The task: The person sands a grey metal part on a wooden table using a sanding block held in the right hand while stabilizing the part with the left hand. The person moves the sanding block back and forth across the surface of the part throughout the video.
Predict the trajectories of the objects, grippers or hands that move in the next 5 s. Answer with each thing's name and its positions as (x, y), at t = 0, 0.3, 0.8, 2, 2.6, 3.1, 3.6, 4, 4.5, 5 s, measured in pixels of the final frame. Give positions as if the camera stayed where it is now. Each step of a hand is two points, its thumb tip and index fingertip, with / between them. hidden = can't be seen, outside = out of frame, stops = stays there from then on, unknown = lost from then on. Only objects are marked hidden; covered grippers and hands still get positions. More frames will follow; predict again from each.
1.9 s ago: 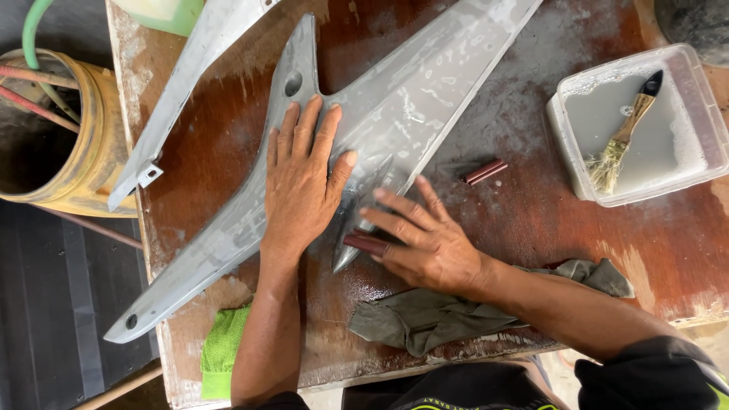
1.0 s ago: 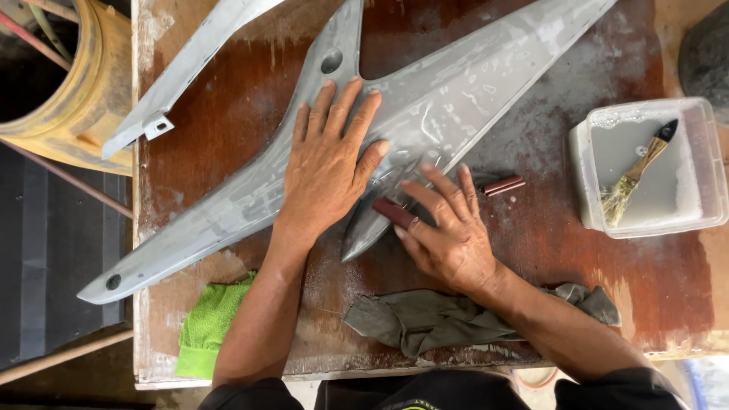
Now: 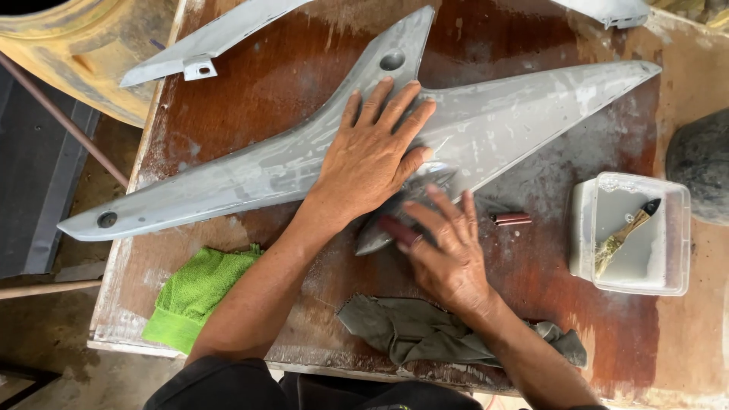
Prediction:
dark red rolled sanding block: (399, 231) (397, 233) (422, 206) (430, 205) (400, 230) (415, 218) (388, 240) (401, 229) (424, 208) (437, 194)
right hand: (406, 233)/(403, 239) (408, 239)/(389, 230) (430, 212)/(427, 219) (429, 215)/(426, 212) (411, 231)/(399, 232) (418, 225)/(413, 227) (395, 244)/(384, 244) (408, 234)/(400, 236) (424, 215)/(434, 231) (432, 207)/(444, 222)

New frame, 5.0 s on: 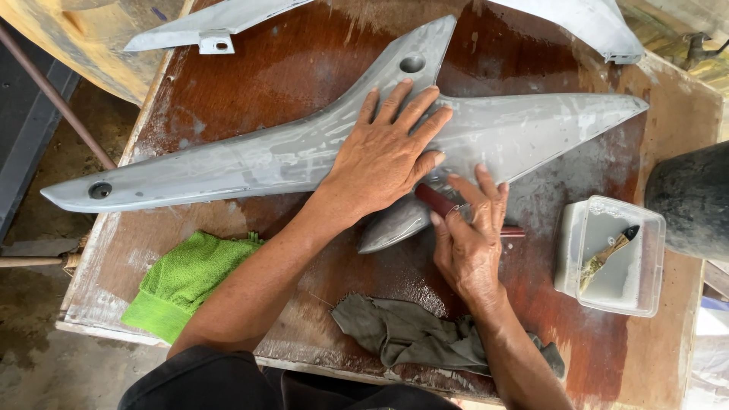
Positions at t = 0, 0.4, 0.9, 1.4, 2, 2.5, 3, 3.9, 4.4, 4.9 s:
dark red rolled sanding block: (435, 200) (444, 198) (430, 211) (432, 210) (419, 218) (412, 223) (435, 208) (397, 235) (382, 247) (404, 227)
right hand: (430, 212)/(439, 228) (436, 209)/(437, 211) (427, 215)/(423, 218) (430, 215)/(424, 214) (416, 221)/(414, 229) (415, 222)/(405, 224) (429, 218)/(429, 216) (398, 234)/(386, 232) (381, 253)/(371, 244) (403, 235)/(402, 234)

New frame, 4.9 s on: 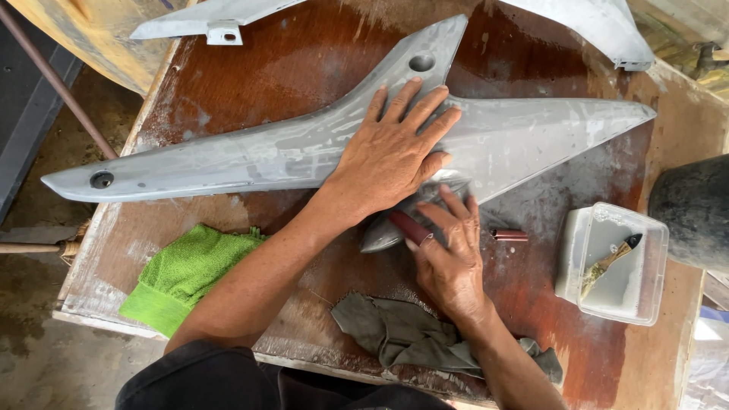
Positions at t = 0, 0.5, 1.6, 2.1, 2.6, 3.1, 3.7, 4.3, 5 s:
dark red rolled sanding block: (410, 227) (388, 238) (427, 212) (417, 219) (431, 209) (450, 206) (471, 207) (443, 204) (459, 209)
left hand: (444, 156)/(452, 111) (443, 156)/(450, 112) (442, 158)/(449, 112) (442, 157)/(450, 113) (445, 158)/(450, 113) (446, 164)/(451, 117) (393, 238)/(444, 128) (400, 199)/(445, 127) (427, 181)/(451, 134)
right hand: (408, 234)/(408, 234) (395, 243)/(382, 237) (423, 218)/(423, 228) (415, 230)/(417, 242) (428, 215)/(428, 218) (443, 218)/(442, 217) (466, 218)/(464, 223) (438, 216)/(438, 203) (457, 224)/(458, 230)

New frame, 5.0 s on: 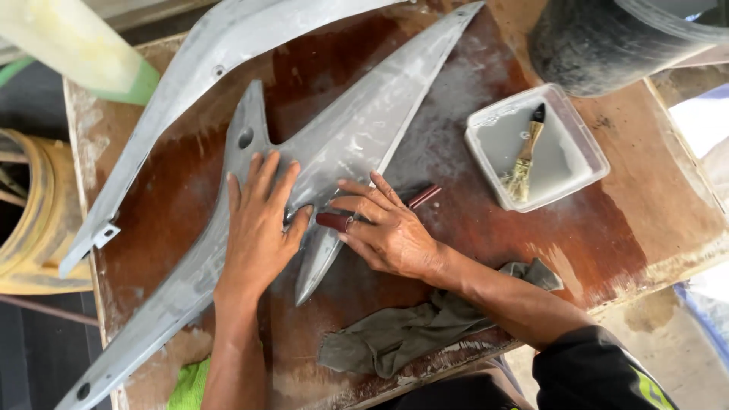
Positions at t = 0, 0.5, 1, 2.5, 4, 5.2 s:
dark red rolled sanding block: (334, 221) (467, 133) hidden (321, 229) (335, 213) (326, 234)
left hand: (308, 212)/(296, 167) (433, 183)/(434, 155) (490, 165)/(479, 152) (298, 177)/(289, 147) (296, 174)/(285, 147) (296, 174)/(283, 146)
right hand: (337, 236)/(350, 235) (464, 145)/(473, 150) (498, 152)/(505, 147) (320, 238)/(326, 232) (336, 221)/(333, 222) (328, 242)/(323, 239)

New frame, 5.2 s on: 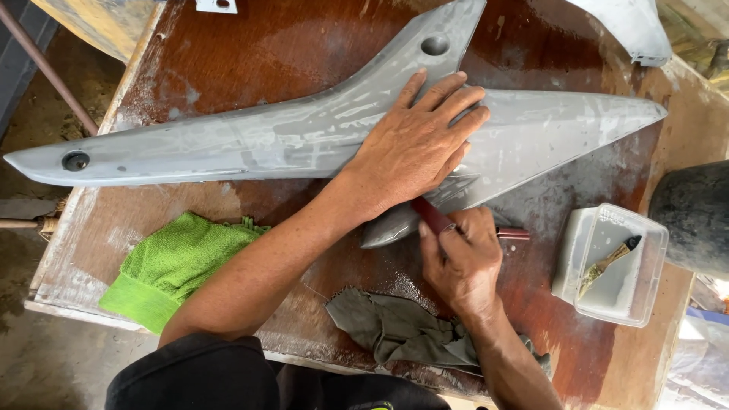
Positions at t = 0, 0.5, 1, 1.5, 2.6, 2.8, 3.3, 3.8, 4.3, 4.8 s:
dark red rolled sanding block: (432, 215) (392, 241) (397, 235) (371, 231) (371, 235) (376, 226) (376, 228) (375, 234) (392, 212) (413, 194)
right hand: (426, 222)/(426, 217) (390, 247)/(388, 245) (393, 239)/(389, 232) (399, 243)/(384, 240) (394, 240)/(386, 247) (401, 233)/(391, 238) (391, 237)/(385, 237) (383, 240)/(385, 248) (396, 226)/(412, 233) (417, 207)/(427, 212)

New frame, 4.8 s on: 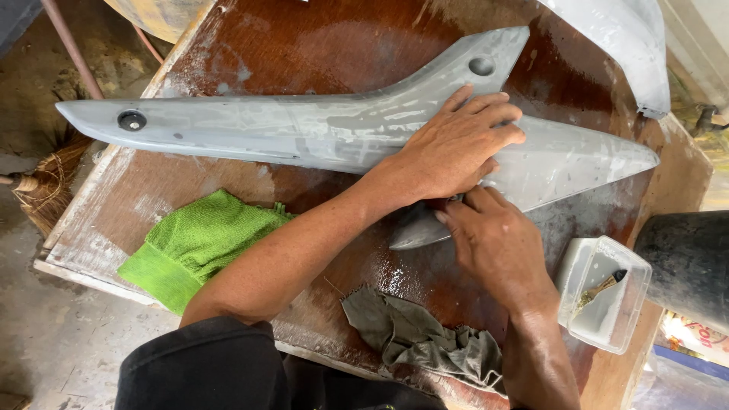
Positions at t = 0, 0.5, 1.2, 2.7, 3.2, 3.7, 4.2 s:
dark red rolled sanding block: (439, 204) (467, 202) (428, 223) (446, 232) (428, 240) (449, 226) (428, 237)
right hand: (443, 216)/(449, 222) (468, 217)/(482, 235) (428, 239)/(438, 251) (441, 241)/(444, 247) (424, 248)/(426, 253) (446, 236)/(442, 223) (426, 247)/(423, 250)

